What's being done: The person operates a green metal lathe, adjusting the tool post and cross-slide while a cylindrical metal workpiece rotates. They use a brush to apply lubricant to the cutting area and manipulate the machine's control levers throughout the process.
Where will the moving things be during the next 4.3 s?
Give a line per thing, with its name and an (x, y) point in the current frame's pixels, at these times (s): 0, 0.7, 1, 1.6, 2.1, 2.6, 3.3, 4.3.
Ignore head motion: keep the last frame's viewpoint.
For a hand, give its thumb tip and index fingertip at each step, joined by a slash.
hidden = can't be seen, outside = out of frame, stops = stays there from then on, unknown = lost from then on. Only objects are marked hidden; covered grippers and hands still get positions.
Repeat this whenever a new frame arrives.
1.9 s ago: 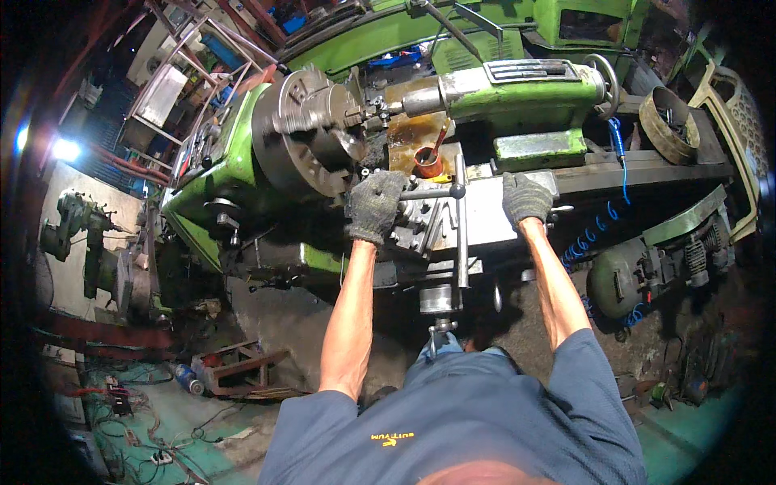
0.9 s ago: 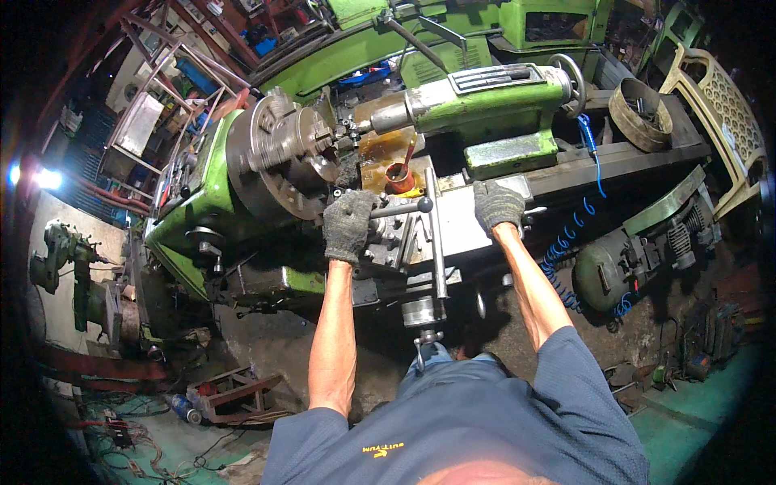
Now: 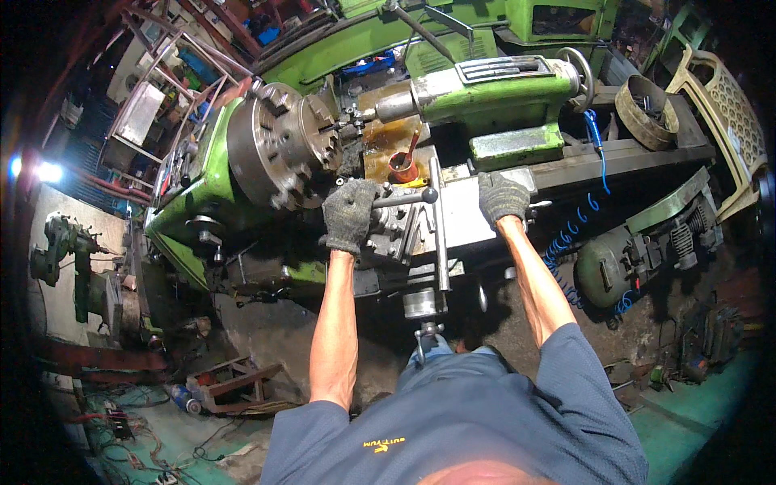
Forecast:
left hand: (370, 187)/(375, 189) (370, 185)/(376, 189) (370, 185)/(375, 189) (370, 186)/(375, 188) (370, 186)/(374, 189) (370, 186)/(374, 189) (374, 185)/(379, 187) (385, 181)/(388, 186)
right hand: (483, 174)/(493, 186) (486, 175)/(494, 185) (485, 175)/(494, 186) (485, 175)/(495, 185) (485, 174)/(495, 186) (485, 174)/(495, 186) (485, 174)/(496, 183) (494, 175)/(504, 175)

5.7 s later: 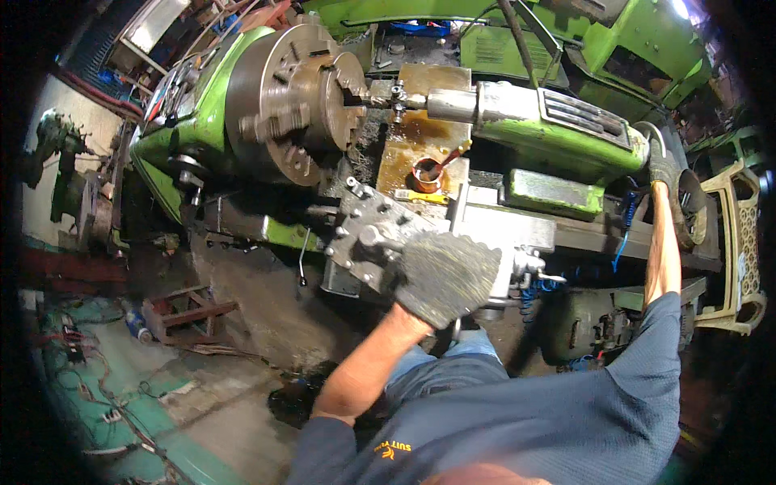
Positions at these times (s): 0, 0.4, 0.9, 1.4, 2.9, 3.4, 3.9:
tailstock handwheel: (649, 154) (657, 159) (656, 160) (659, 160) stops
left hand: (484, 270)/(488, 254) (485, 295)/(491, 280) (473, 302)/(490, 283) (477, 304)/(487, 291) (476, 303)/(485, 295) stops
right hand: (653, 141)/(659, 154) (669, 162)/(674, 166) stops

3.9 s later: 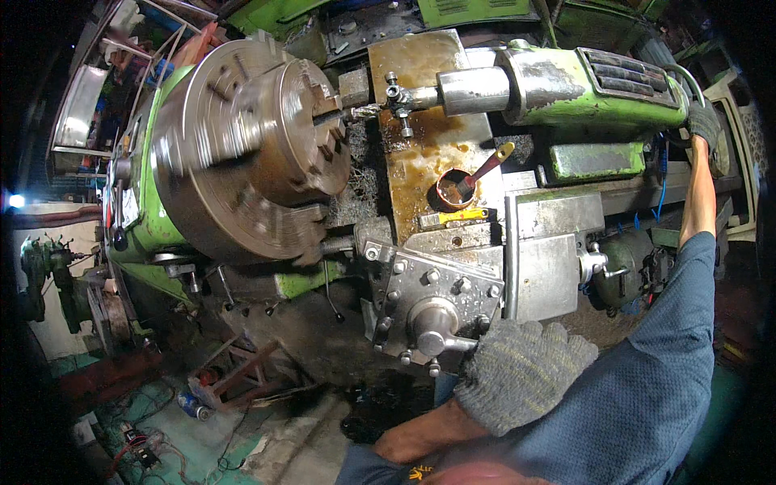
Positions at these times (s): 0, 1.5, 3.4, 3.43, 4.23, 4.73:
blue air blow gun: (664, 154) (555, 120) (430, 78) (424, 84) (409, 87) (455, 94)
left hand: (568, 365)/(571, 351) (530, 293)/(513, 301) (538, 289)/(530, 289) (538, 288)/(530, 287) (529, 289)/(517, 305) (540, 292)/(524, 302)
right hand: (693, 99)/(697, 100) (568, 146)/(559, 125) (451, 110)/(456, 103) (452, 110)/(458, 103) (438, 117)/(447, 110) (488, 126)/(478, 103)

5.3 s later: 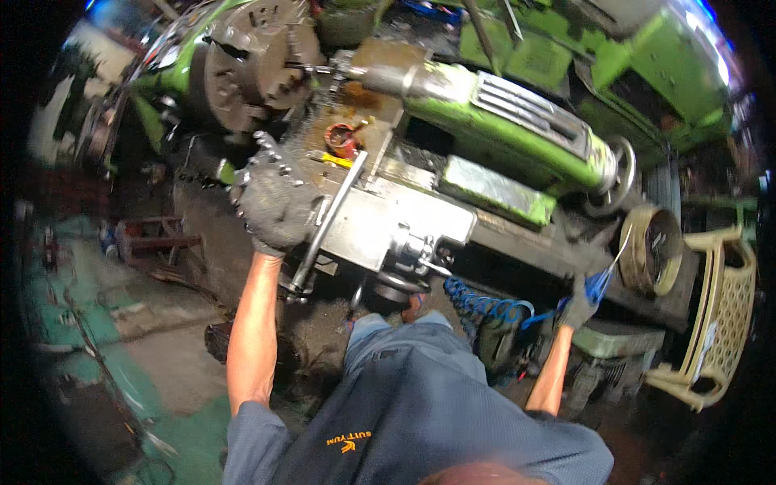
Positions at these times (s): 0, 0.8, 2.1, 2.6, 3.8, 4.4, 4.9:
red-handled brush: (359, 126) (359, 126) (331, 61) (339, 88) (354, 128) stops
blue air blow gun: (598, 284) (594, 228) stops
bent metal control lever: hidden hidden (261, 204) (261, 199) hidden (235, 176) (235, 176)
green lathe tailstock: (515, 125) (515, 125) (515, 125) (515, 125) (525, 146) (537, 156) (528, 145)
left hand: (301, 192)/(294, 195) (305, 194)/(303, 187) (261, 217)/(259, 211) (261, 217)/(259, 217) (264, 207)/(263, 176) (271, 214)/(271, 185) (276, 218)/(270, 188)
right hand: (580, 269)/(600, 262) (545, 220)/(557, 210) (342, 74)/(355, 65) (352, 86)/(366, 87) (576, 202)/(575, 208) (575, 255)/(573, 260) (573, 252)/(571, 256)

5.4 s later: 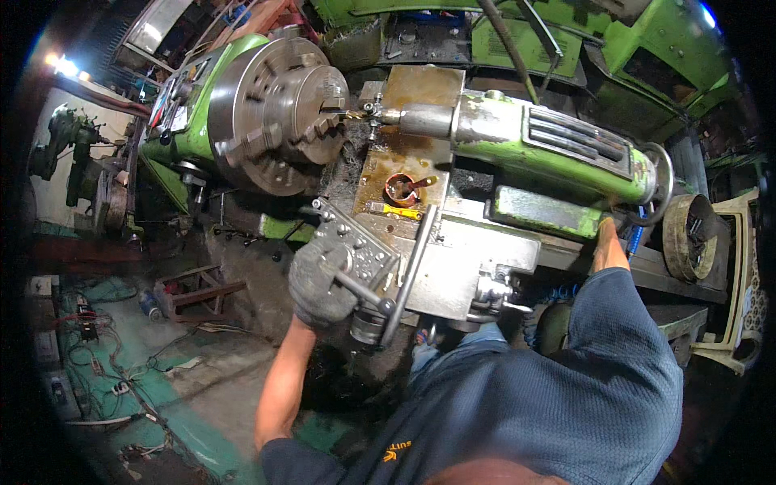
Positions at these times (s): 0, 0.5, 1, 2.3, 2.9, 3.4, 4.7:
left hand: (352, 276)/(343, 253) (359, 239)/(347, 229) (344, 234)/(340, 224) (344, 229)/(329, 229) (346, 234)/(327, 236) (345, 236)/(331, 235) (341, 234)/(327, 241)
right hand: (612, 230)/(610, 234) (566, 305)/(562, 311) (522, 412)/(518, 416) (613, 230)/(616, 233) stops

